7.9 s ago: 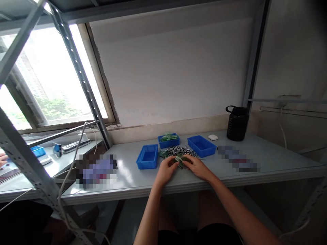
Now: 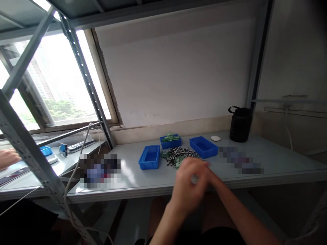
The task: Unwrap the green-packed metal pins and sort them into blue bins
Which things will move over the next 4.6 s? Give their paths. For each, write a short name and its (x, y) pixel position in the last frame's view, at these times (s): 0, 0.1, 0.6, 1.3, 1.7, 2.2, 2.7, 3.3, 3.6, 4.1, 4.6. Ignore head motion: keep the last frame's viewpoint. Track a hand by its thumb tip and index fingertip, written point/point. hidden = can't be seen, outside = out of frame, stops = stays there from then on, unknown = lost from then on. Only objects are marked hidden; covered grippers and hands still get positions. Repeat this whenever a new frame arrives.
green plastic pin packet: (179, 162) (184, 161) (182, 161) (183, 162) (182, 162) (181, 162) (181, 160) (181, 163) (181, 161) (183, 160) (180, 136)
left hand: (191, 164)/(194, 159) (183, 158)/(181, 151) (180, 159)/(179, 161) (182, 163)/(181, 160) (177, 160)/(179, 159) (181, 161)/(178, 156) (181, 160)/(180, 155) (178, 158)/(180, 159) (181, 160)/(177, 154) (182, 162)/(179, 161) (178, 159)/(179, 160)
right hand: (185, 164)/(182, 164) (186, 162)/(183, 163) (186, 161)/(184, 159) (184, 164)/(185, 159) (187, 160)/(184, 159) (185, 162)/(183, 161) (184, 163)/(182, 162) (185, 161)/(181, 160) (187, 165)/(181, 156) (185, 163)/(184, 156) (183, 139)/(182, 135)

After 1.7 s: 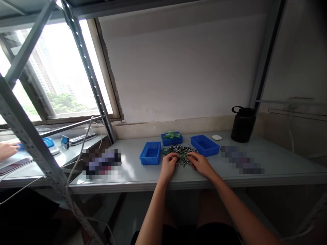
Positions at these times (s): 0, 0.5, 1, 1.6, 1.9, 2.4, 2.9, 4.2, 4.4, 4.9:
green plastic pin packet: (182, 159) (182, 158) (182, 157) (182, 159) (182, 157) (184, 157) (182, 133) hidden hidden hidden
green plastic pin packet: (167, 151) (167, 151) (167, 151) (167, 151) (167, 151) (167, 151) (167, 151) (175, 143) (180, 155) (181, 158)
left hand: (178, 157)/(180, 155) (182, 157)/(179, 152) (182, 156)/(181, 152) (180, 154)/(181, 156) (182, 156)/(178, 150) (184, 159)/(180, 158) (179, 155)/(179, 156) (174, 154)/(173, 153) (178, 156)/(177, 157) (178, 157)/(177, 158)
right hand: (188, 157)/(185, 156) (186, 159)/(184, 158) (185, 159)/(183, 158) (186, 158)/(182, 157) (188, 161)/(182, 153) (186, 159)/(185, 152) (185, 136)/(184, 132) (181, 142)/(180, 144) (186, 153)/(185, 155) (184, 159)/(187, 164)

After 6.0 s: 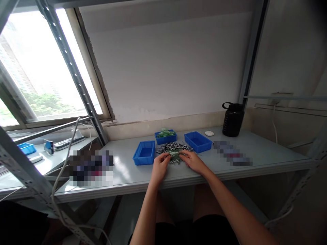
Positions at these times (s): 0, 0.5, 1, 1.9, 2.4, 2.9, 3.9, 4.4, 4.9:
green plastic pin packet: (174, 155) (175, 157) (175, 156) (176, 157) (176, 157) (172, 148) (160, 133) stops
left hand: (171, 156)/(171, 156) (172, 156)/(169, 151) (173, 157)/(171, 151) (173, 157)/(173, 158) (173, 156)/(172, 158) (167, 155)/(167, 153) (170, 159)/(174, 162) (172, 161)/(175, 163) unknown
right hand: (180, 156)/(178, 157) (182, 156)/(175, 154) (178, 159)/(175, 152) (181, 158)/(177, 152) (179, 159)/(177, 154) (174, 148)/(174, 147) (162, 133)/(158, 133) (159, 131)/(157, 133) (158, 136)/(161, 139)

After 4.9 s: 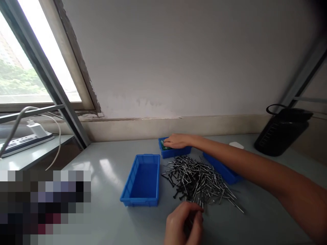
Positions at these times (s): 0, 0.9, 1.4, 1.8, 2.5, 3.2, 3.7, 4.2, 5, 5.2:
pile of metal pins: (197, 180) (195, 178) (195, 177) (192, 172) (189, 167) (194, 173) (197, 174) (195, 173) (206, 184) (210, 185)
right hand: (165, 146)/(168, 151) (208, 214)/(202, 174) (207, 204)/(201, 167) (198, 190)/(194, 162) (192, 167)/(187, 159) (200, 167)/(199, 152) (191, 183)/(196, 155) (187, 171)/(189, 153) (195, 181)/(189, 162) (200, 188)/(197, 155)

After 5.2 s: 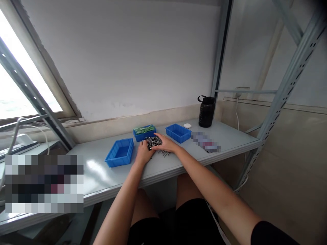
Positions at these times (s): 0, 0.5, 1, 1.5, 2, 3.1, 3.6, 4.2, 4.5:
empty blue plastic bin: (120, 152) (120, 152) (120, 152) (125, 146) (126, 150) (126, 150) (126, 150) (128, 146) (129, 145)
empty blue plastic bin: (178, 133) (178, 133) (180, 131) (170, 129) (172, 131) (172, 131) (172, 131) (168, 130) (168, 132)
left hand: (153, 149)/(149, 144) (150, 147)/(148, 144) (145, 142)/(143, 136) (139, 158)/(135, 149) (158, 162)/(149, 148) (180, 161)/(180, 157) (172, 155)/(171, 152) (138, 153)/(137, 152) (140, 151)/(138, 153)
right hand: (153, 150)/(153, 134) (153, 149)/(153, 143) (163, 137)/(164, 130) (168, 136)/(169, 131) (157, 154)/(160, 140) (154, 134)/(155, 136) (157, 131)/(156, 131) (165, 137)/(166, 137) (165, 139)/(165, 139)

